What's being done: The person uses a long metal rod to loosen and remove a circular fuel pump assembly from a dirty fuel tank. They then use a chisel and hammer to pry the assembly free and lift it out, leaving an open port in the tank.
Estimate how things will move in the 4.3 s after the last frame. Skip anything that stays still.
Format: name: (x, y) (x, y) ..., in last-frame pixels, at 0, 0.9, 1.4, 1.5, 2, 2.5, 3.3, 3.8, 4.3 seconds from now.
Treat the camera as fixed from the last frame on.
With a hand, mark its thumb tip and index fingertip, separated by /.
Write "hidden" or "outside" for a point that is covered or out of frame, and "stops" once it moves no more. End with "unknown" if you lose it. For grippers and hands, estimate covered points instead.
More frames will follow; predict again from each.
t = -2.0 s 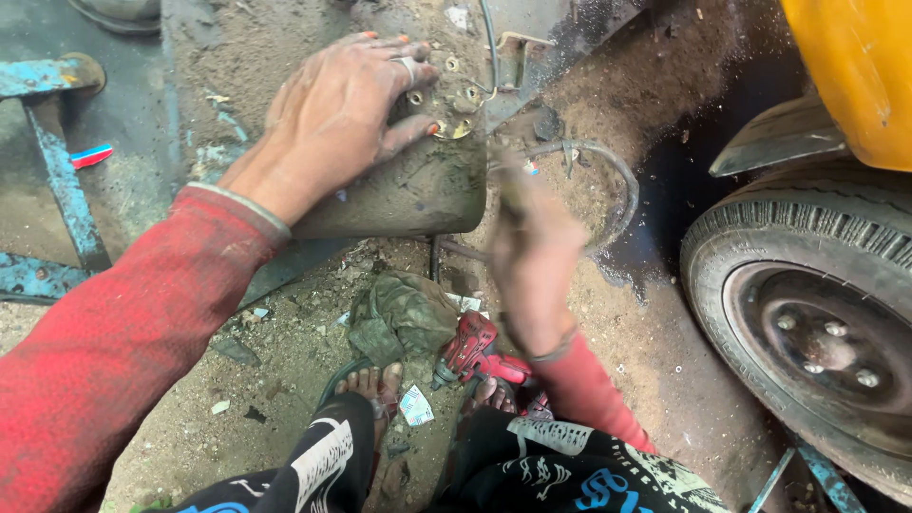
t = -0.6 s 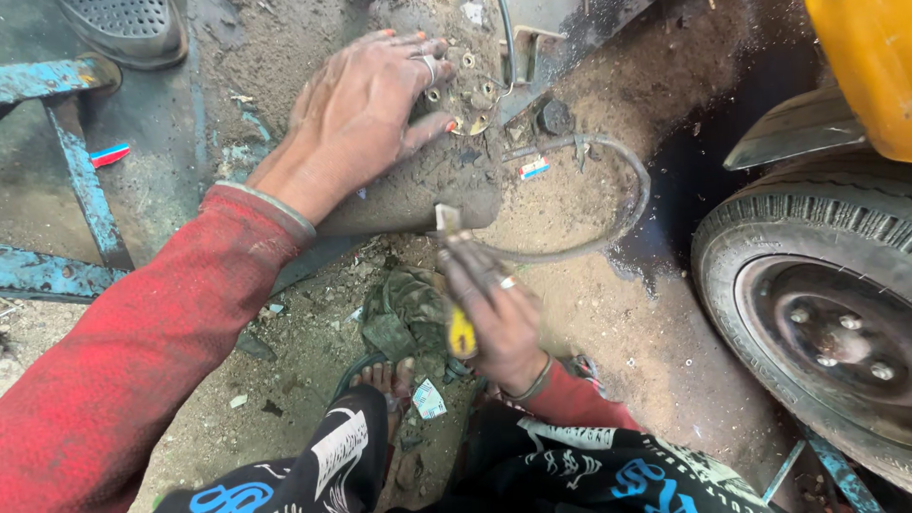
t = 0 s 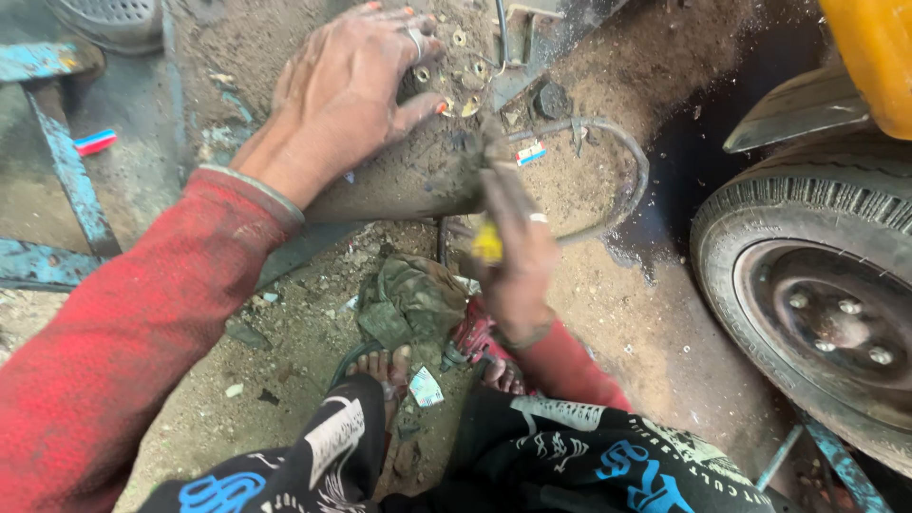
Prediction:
yellow utility knife: (490, 207) (510, 222) (426, 284) (462, 225) (414, 260) (447, 235) (400, 258) (426, 233) (467, 44)
left hand: (439, 102)/(431, 41) (436, 104)/(426, 48) (435, 98)/(430, 47) (432, 107)/(430, 52) (420, 113)/(416, 61) (429, 101)/(427, 54) (447, 52)/(403, 67) (433, 47)/(400, 59) (425, 53)/(426, 34)
right hand: (480, 248)/(490, 191) (513, 227)/(506, 176) (422, 264)/(419, 237) (478, 229)/(463, 187) (436, 244)/(425, 204) (454, 223)/(441, 186) (405, 256)/(399, 210) (418, 234)/(415, 191) (428, 84)/(432, 66)

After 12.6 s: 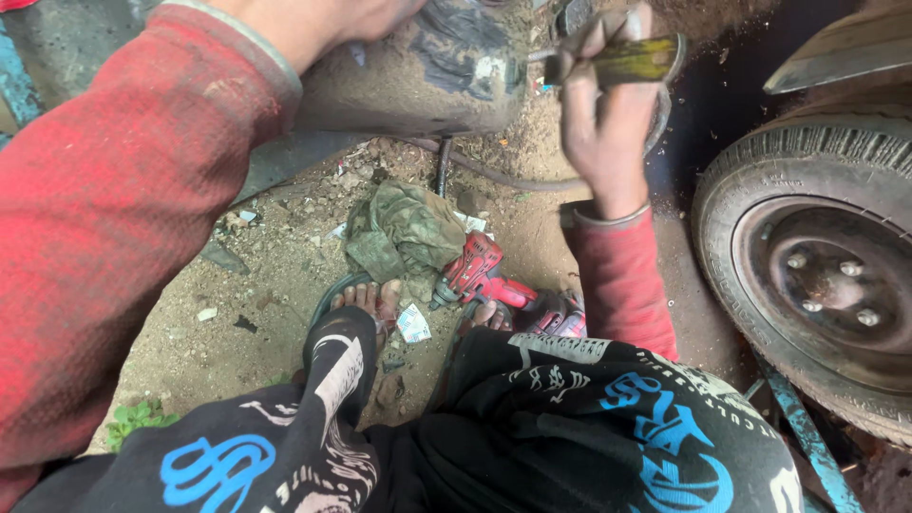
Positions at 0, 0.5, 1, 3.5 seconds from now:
yellow utility knife: (616, 61) (632, 54) (602, 8) (620, 34)
right hand: (583, 60)/(592, 55) (577, 61)/(584, 52) (549, 19)/(568, 7) (595, 39)/(602, 26)

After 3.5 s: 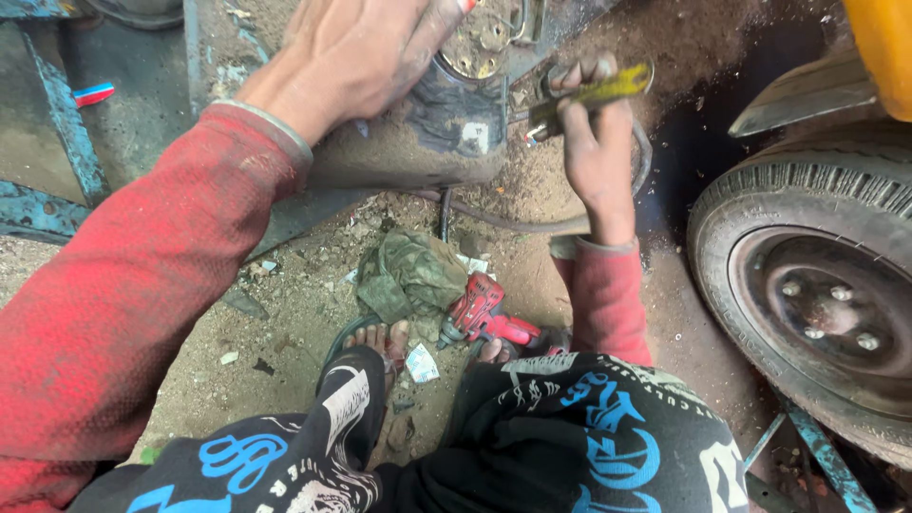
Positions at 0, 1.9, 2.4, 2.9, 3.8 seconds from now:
yellow utility knife: (589, 95) (505, 102) (506, 109) (511, 112) (512, 134)
right hand: (568, 100)/(572, 90) (520, 140)/(525, 101) (520, 143)/(526, 108) (520, 138)/(524, 101) (541, 163)/(538, 118)

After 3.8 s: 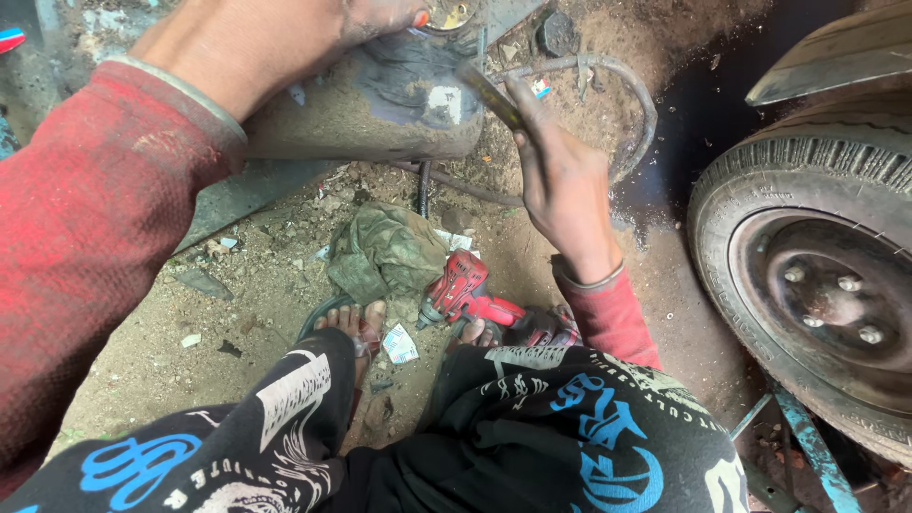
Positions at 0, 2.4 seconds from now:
yellow utility knife: (496, 103) (489, 84)
left hand: (406, 11)/(377, 21) (407, 31)/outside
right hand: (529, 136)/(525, 84) (512, 125)/(502, 49)

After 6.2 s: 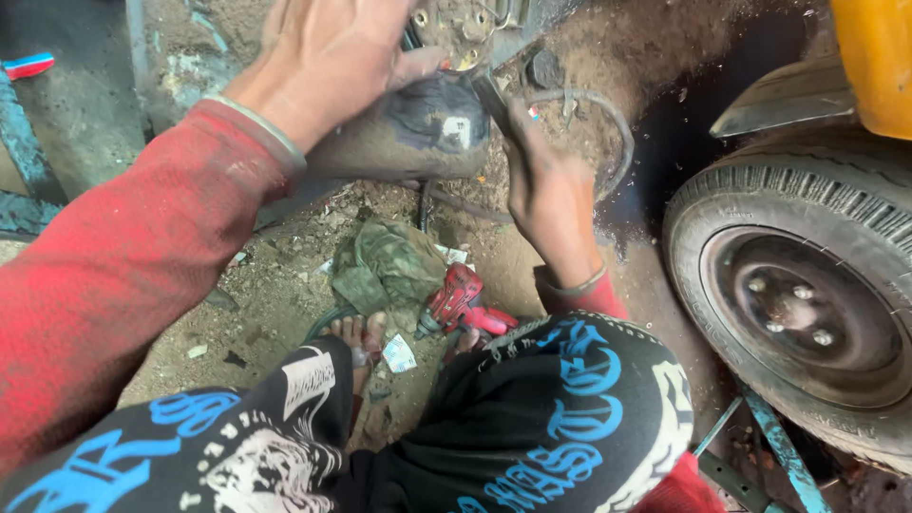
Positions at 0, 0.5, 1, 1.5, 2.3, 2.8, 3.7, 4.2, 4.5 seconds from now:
yellow utility knife: (494, 108) (501, 125) (488, 107) (505, 119) (486, 86) (466, 48) (541, 184) (551, 84) (550, 167)
right hand: (513, 149)/(513, 101) (513, 152)/(512, 100) (511, 153)/(510, 104) (515, 150)/(514, 99) (496, 120)/(506, 61) (486, 93)/(489, 26) (553, 193)/(545, 164) (579, 114)/(564, 100) (559, 169)/(564, 169)

